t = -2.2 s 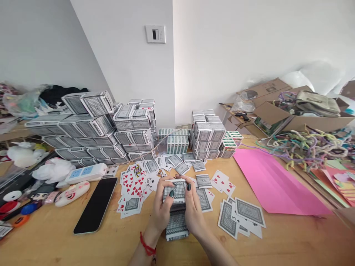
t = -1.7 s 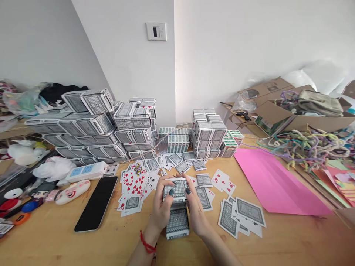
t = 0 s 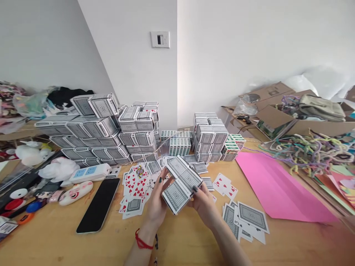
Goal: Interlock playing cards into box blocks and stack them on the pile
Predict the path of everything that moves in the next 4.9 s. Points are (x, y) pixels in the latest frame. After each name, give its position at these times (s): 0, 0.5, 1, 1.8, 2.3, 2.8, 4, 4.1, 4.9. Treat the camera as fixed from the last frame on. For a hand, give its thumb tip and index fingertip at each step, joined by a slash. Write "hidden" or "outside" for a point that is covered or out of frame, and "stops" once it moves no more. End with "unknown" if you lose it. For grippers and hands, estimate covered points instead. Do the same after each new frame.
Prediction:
L-shaped block of interlocked playing cards: (181, 185) (179, 188) (184, 192) (186, 189) (187, 190) (185, 191) stops
left hand: (161, 180)/(165, 170) (165, 182)/(161, 169) (169, 185)/(173, 181) (180, 198)/(183, 182) (177, 201)/(186, 185) (178, 203)/(186, 195) (176, 204)/(181, 196) (176, 204)/(182, 196) (182, 202)/(178, 181)
right hand: (195, 188)/(191, 175) (197, 193)/(189, 177) (201, 185)/(188, 183) (198, 185)/(190, 179) (197, 187)/(190, 181) (193, 190)/(188, 184) stops

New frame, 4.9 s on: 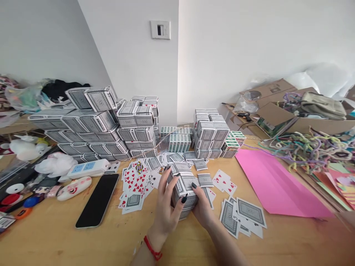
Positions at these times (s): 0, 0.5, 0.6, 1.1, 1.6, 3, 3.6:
left hand: (182, 198)/(178, 178) (181, 197)/(182, 178) (181, 197)/(183, 180) (176, 196)/(181, 181) (172, 195)/(177, 182) (178, 196)/(180, 186) (174, 199)/(181, 185)
right hand: (193, 186)/(188, 181) (195, 184)/(188, 177) (195, 184)/(188, 178) (194, 185)/(189, 178) (194, 184)/(188, 175) (196, 184)/(196, 169) (197, 182)/(196, 169)

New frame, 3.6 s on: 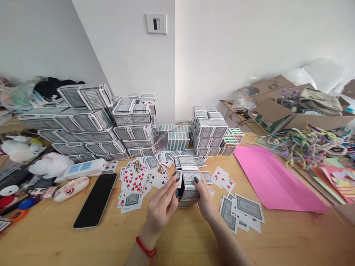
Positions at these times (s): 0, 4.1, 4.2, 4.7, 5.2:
left hand: (173, 197)/(179, 184) (180, 195)/(186, 185) (181, 195)/(187, 185) (180, 193)/(185, 186) (179, 196)/(178, 179)

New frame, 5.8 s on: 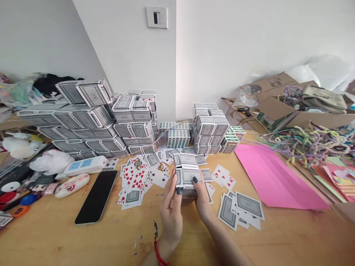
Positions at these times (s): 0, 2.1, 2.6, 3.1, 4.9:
L-shaped block of interlocked playing cards: (187, 177) (187, 174) (187, 177) (185, 187) (190, 186)
left hand: (177, 193)/(175, 178) (175, 188)/(175, 177) (174, 192)/(173, 175) (173, 190)/(169, 173) (172, 189)/(169, 170)
right hand: (195, 180)/(195, 166) (192, 185)/(199, 169) (195, 187)/(197, 165) (196, 184)/(197, 165) (206, 176)/(199, 165)

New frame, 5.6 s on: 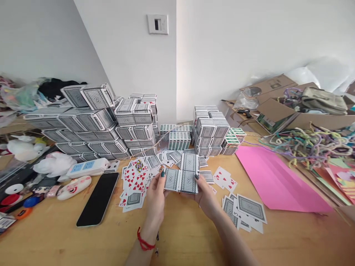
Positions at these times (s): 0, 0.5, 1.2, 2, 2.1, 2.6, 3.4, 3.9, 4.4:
L-shaped block of interlocked playing cards: (184, 176) (183, 176) (184, 173) (183, 174) (182, 174) (187, 177) (187, 169) (183, 169) (184, 170)
left hand: (165, 177)/(165, 173) (164, 178)/(168, 174) (170, 179)/(173, 174) (168, 180)/(167, 169) (176, 184)/(171, 169) (185, 190)/(181, 178) (184, 187)/(180, 172) (171, 180)/(171, 171) (169, 181)/(169, 171)
right hand: (197, 176)/(190, 171) (188, 188)/(185, 179) (189, 186)/(188, 175) (193, 187)/(189, 175) (192, 187)/(189, 174) (208, 174)/(203, 170) (208, 174)/(204, 170) (202, 178)/(196, 171) (205, 178)/(200, 165)

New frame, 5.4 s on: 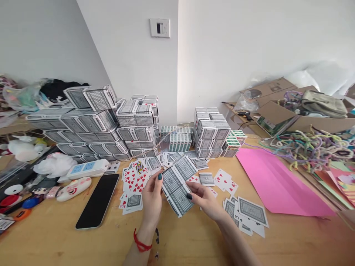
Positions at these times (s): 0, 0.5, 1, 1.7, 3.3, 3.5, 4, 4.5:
L-shaped block of interlocked playing cards: (177, 183) (181, 178) (181, 181) (183, 182) (185, 184) (187, 187) (183, 188) (185, 189)
left hand: (160, 177)/(162, 171) (168, 182)/(166, 169) (172, 181)/(167, 169) (163, 180)/(160, 169) (161, 178)/(161, 169) (173, 182)/(168, 169) (173, 183)/(163, 166) (180, 185)/(176, 174)
right hand: (188, 195)/(182, 185) (202, 180)/(196, 171) (199, 180)/(193, 176) (201, 179)/(198, 170) (197, 185)/(191, 178) (197, 184)/(192, 177) (193, 186)/(187, 178) (197, 183)/(197, 171)

